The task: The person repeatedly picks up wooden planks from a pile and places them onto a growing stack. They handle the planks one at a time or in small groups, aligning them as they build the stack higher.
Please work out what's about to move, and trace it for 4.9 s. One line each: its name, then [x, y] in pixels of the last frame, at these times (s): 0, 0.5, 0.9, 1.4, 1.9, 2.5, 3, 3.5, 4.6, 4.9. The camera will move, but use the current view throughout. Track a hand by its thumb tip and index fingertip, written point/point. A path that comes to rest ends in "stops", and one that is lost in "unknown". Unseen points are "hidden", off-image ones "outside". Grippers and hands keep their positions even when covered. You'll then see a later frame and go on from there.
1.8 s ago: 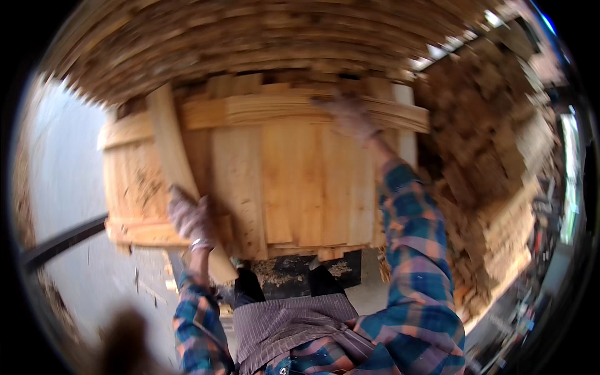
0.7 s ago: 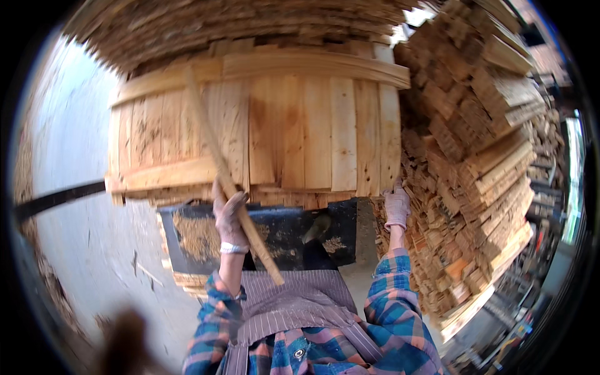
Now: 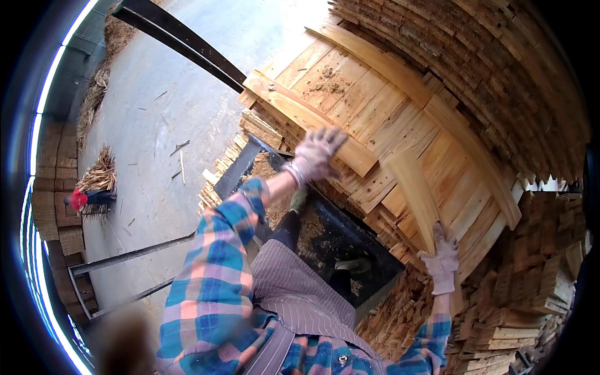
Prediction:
long wooden plank: [431, 230] [419, 231] [414, 229] [425, 233] stops
thick bundle of wooden planks: hidden hidden hidden hidden hidden [560, 301] [558, 303] [553, 316] [507, 349] [494, 331]
left hand: [339, 177]/[346, 133] [322, 131]/[333, 121] [309, 142]/[326, 119] [392, 95]/[401, 64] [373, 82]/[390, 61] [470, 213]/[486, 179] [561, 256]/[559, 242] [558, 273]/[558, 271] [506, 302]/[505, 298] [458, 300]/[460, 291]
right hand: [421, 257]/[439, 226] [423, 246]/[418, 222] [409, 232]/[410, 212] [481, 168]/[479, 145] [470, 160]/[470, 143] [447, 289]/[465, 276] [533, 297]/[541, 306] [543, 296]/[550, 308] [482, 355]/[489, 321] [474, 336]/[474, 311]

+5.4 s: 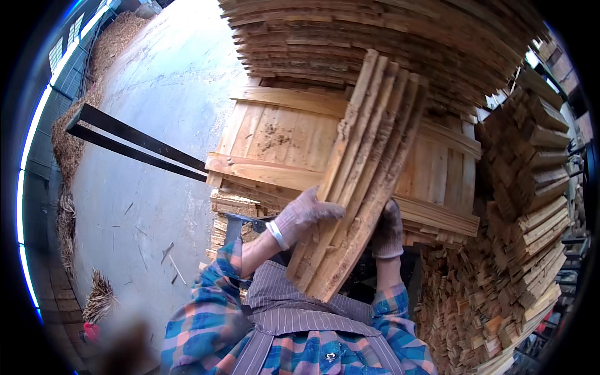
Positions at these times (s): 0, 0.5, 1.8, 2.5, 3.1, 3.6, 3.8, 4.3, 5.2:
thick bundle of wooden planks: [361, 173] [289, 142] [262, 135] [282, 137] [280, 140] [278, 138] [302, 140] stops
left hand: [355, 220]/[349, 209] [254, 142]/[250, 148] [225, 140]/[226, 140] [228, 137]/[233, 135] [226, 128]/[222, 125] [272, 213]/[259, 209] [277, 220]/[257, 198] [252, 201]/[253, 195] [523, 313]/[540, 302]
right hand: [402, 210]/[381, 195] [336, 152]/[336, 156] [292, 147]/[319, 118] [342, 162]/[367, 139] [350, 156]/[362, 143] [344, 167]/[352, 151] [348, 165]/[354, 152] [353, 203]/[363, 185] [522, 318]/[532, 313]

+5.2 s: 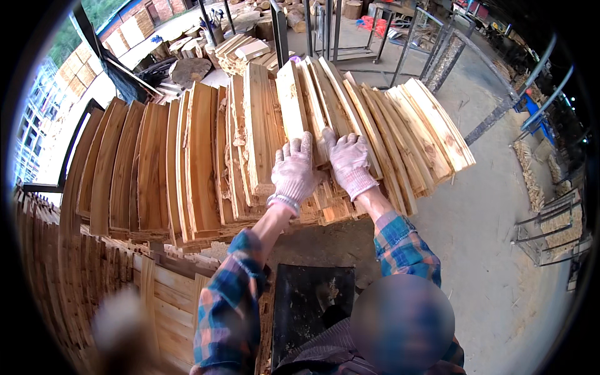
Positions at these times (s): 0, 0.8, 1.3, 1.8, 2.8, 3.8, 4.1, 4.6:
small bundle of wooden planks: [307, 111] [315, 208] [208, 327] [169, 324] [175, 317] [171, 325] stops
thin bundle of wooden planks: hidden hidden hidden hidden [267, 146] [224, 263] [184, 340] [179, 365]
left hand: [322, 176]/[308, 132] [337, 231]/[309, 214] [259, 345]/[223, 317] [181, 336]/[179, 337] [179, 333]/[171, 336] [271, 334]/[239, 323] [241, 362]/[224, 351] [199, 371]/[187, 372]
right hand: [343, 152]/[337, 127] [361, 206]/[353, 200] [252, 320]/[255, 301] [177, 299]/[182, 290] [203, 287]/[201, 278] [247, 277]/[248, 274] [202, 364]/[197, 332] [188, 347]/[180, 333]

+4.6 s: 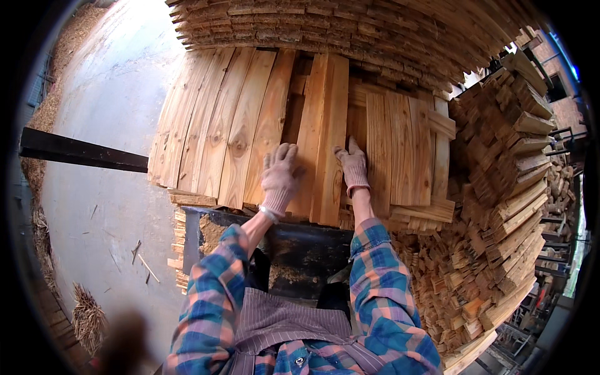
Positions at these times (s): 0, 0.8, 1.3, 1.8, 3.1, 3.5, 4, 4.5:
small bundle of wooden planks: [398, 150] [398, 150] [375, 146] [379, 144] stops
bundle of rough-edged planks: [517, 234] [517, 234] [517, 234] [517, 234] [517, 251] [476, 282] [465, 273] [421, 164]
left hand: [305, 166]/[295, 143] [294, 177]/[284, 149] [279, 176]/[268, 147] [270, 166]/[261, 142] [502, 264]/[495, 267] [470, 298]/[462, 290] [435, 316]/[440, 276] [427, 186]/[414, 174]
right hand: [338, 148]/[351, 136] [335, 147]/[340, 135] [399, 155]/[409, 158] [413, 191]/[430, 181] [509, 293]/[500, 283] [463, 310]/[471, 303] [461, 314]/[450, 292] [449, 170]/[445, 161]

